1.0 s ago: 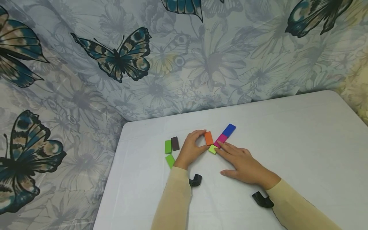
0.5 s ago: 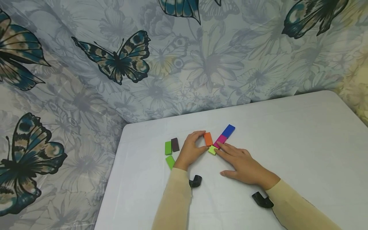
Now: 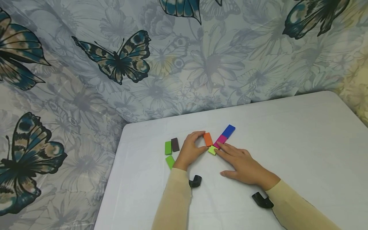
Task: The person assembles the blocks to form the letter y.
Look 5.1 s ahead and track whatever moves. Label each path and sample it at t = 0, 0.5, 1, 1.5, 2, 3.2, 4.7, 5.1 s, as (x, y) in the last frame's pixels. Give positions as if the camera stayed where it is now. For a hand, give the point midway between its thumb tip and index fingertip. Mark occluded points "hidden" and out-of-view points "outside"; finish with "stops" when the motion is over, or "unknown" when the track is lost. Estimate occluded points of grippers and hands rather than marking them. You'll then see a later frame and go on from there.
dark brown block: (175, 144) (175, 144) (175, 144) (175, 144) (175, 144) (175, 144) (170, 139) (173, 136)
left hand: (212, 140) (211, 140) (207, 138) (197, 137) (181, 135) (181, 143) (176, 138) (177, 136)

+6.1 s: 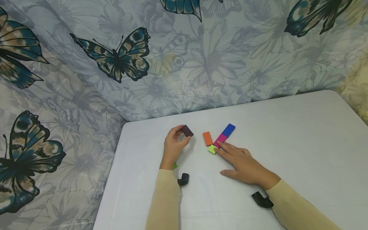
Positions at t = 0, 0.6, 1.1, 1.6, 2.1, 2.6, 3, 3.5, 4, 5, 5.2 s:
dark brown block: (187, 131) (194, 128) (198, 125) (199, 127) (200, 127) stops
left hand: (192, 132) (199, 128) (203, 125) (202, 126) (202, 126) (204, 126) (204, 126) (200, 120) (181, 119) (153, 134) (155, 136)

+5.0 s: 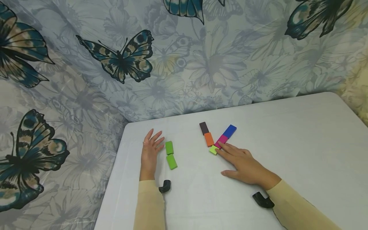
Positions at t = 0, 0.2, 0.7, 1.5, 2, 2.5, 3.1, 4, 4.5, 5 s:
green block: (169, 148) (169, 148) (169, 148) (172, 146) (172, 146) (172, 146) (173, 144) (184, 145) (191, 149) (199, 156)
left hand: (155, 134) (157, 137) (165, 139) (176, 143) (178, 146) (177, 146) (177, 143) (188, 145) (195, 151) (204, 157)

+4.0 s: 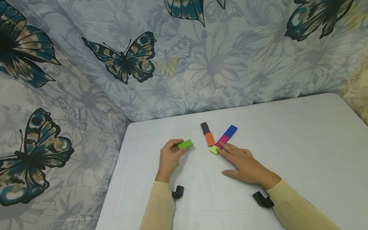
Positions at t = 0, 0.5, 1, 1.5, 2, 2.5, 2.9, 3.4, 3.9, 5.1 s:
green block: (185, 144) (192, 149) (200, 155) (206, 160) (206, 162) (207, 161) stops
left hand: (189, 145) (196, 150) (205, 156) (211, 161) (207, 161) (209, 160) (208, 158) (207, 157) (207, 157) (197, 151)

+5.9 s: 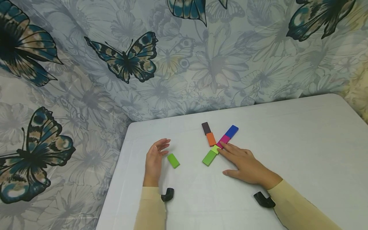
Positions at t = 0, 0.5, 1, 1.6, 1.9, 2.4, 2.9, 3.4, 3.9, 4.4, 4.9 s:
green block: (174, 160) (174, 160) (174, 160) (174, 162) (178, 161) (178, 159) (180, 161) (179, 159) (183, 158) (188, 162) (192, 169)
left hand: (166, 144) (167, 145) (174, 153) (179, 157) (182, 158) (183, 157) (182, 155) (185, 157) (189, 157) (194, 161) (199, 167)

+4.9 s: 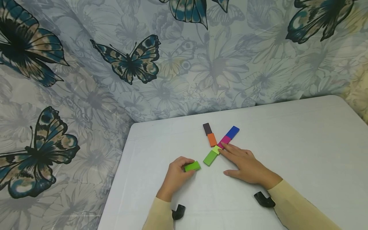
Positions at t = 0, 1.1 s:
green block: (192, 167) (202, 171)

